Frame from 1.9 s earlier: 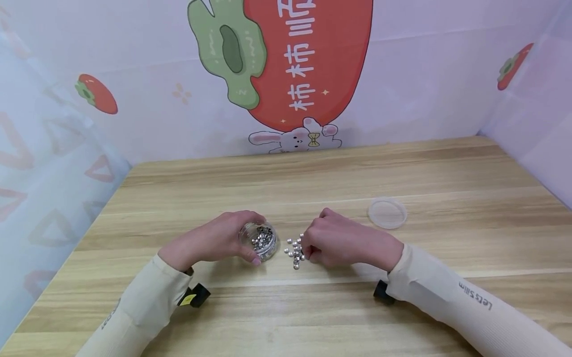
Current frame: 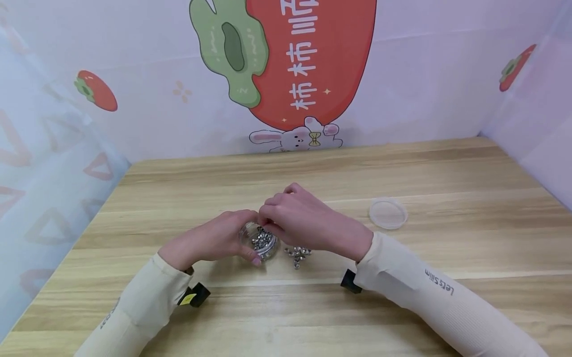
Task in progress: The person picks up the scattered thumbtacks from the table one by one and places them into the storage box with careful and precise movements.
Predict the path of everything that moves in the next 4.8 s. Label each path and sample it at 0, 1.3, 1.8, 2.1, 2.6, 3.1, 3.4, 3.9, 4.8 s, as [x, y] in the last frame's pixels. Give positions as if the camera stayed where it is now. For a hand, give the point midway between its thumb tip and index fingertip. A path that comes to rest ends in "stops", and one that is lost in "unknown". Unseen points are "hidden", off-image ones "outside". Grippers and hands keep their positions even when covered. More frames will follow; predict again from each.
silver thumbtack: hidden hidden hidden hidden hidden [308, 243] [308, 243] [308, 243] [307, 219]
right hand: [261, 230] [249, 228] [256, 229] [279, 226] [292, 231] [306, 246] [310, 248] [310, 243] [305, 224]

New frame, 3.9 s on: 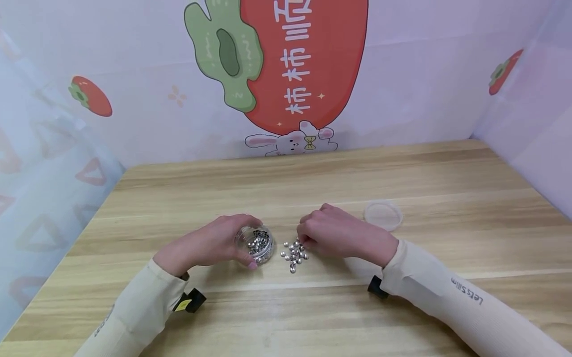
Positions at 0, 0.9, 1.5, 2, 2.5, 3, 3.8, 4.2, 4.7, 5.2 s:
silver thumbtack: [303, 245] [302, 222] [278, 231] [255, 232] hidden hidden hidden hidden hidden hidden
right hand: [305, 245] [300, 226] [276, 235] [254, 235] [240, 228] [239, 232] [263, 232] [271, 226] [285, 235] [298, 242]

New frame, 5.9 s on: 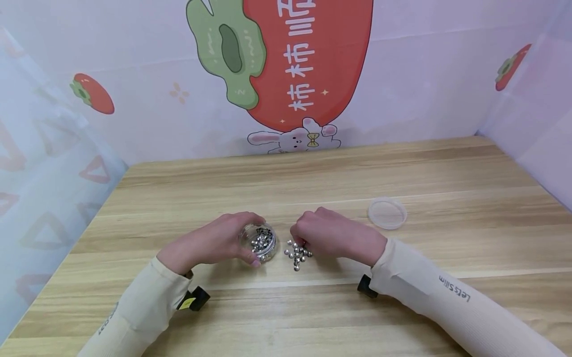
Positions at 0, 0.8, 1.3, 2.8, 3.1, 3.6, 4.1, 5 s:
silver thumbtack: [299, 241] [299, 241] [301, 226] [262, 229] hidden hidden hidden hidden
right hand: [305, 245] [306, 245] [301, 229] [256, 233] [247, 231] [246, 235] [248, 237] [280, 229]

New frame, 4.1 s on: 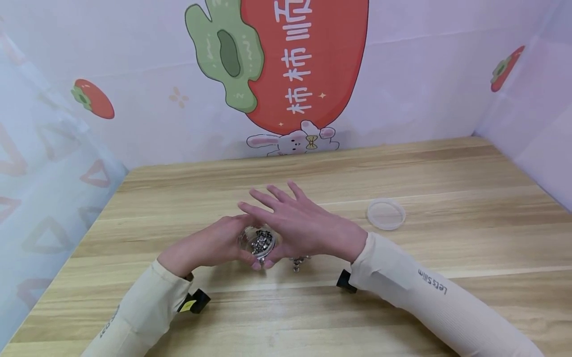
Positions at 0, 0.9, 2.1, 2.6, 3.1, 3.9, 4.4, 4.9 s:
silver thumbtack: [301, 238] [301, 238] [300, 238] [301, 217] [294, 221] [259, 230] hidden hidden
right hand: [248, 238] [279, 230] [298, 238] [296, 224] [290, 229] [256, 234] [244, 234] unknown

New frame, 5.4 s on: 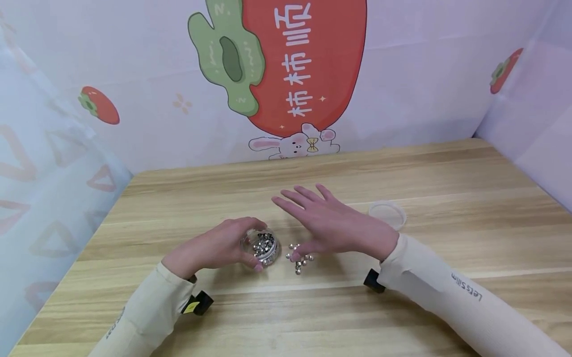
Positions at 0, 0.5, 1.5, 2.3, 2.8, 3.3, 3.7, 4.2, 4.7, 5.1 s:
silver thumbtack: hidden hidden [304, 242] [296, 225] [265, 228] hidden hidden hidden hidden hidden
right hand: [277, 229] [289, 233] [302, 242] [294, 229] [263, 232] [249, 225] [248, 229] [254, 230] [283, 227] [291, 243]

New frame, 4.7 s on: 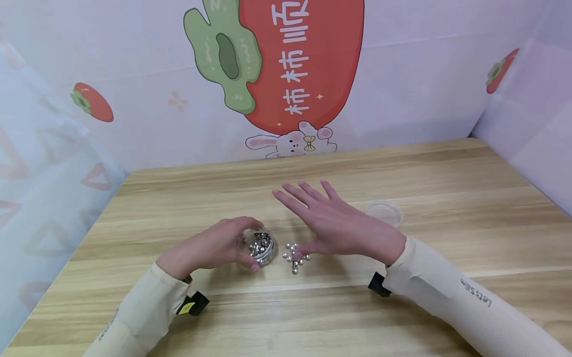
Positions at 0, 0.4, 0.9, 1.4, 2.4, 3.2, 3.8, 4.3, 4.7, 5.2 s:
silver thumbtack: [308, 258] [308, 258] [308, 258] [306, 256] [274, 229] hidden hidden hidden hidden hidden
right hand: [279, 225] [288, 242] [306, 260] [308, 256] [272, 234] [242, 226] [241, 231] [244, 231] [264, 229] [292, 239]

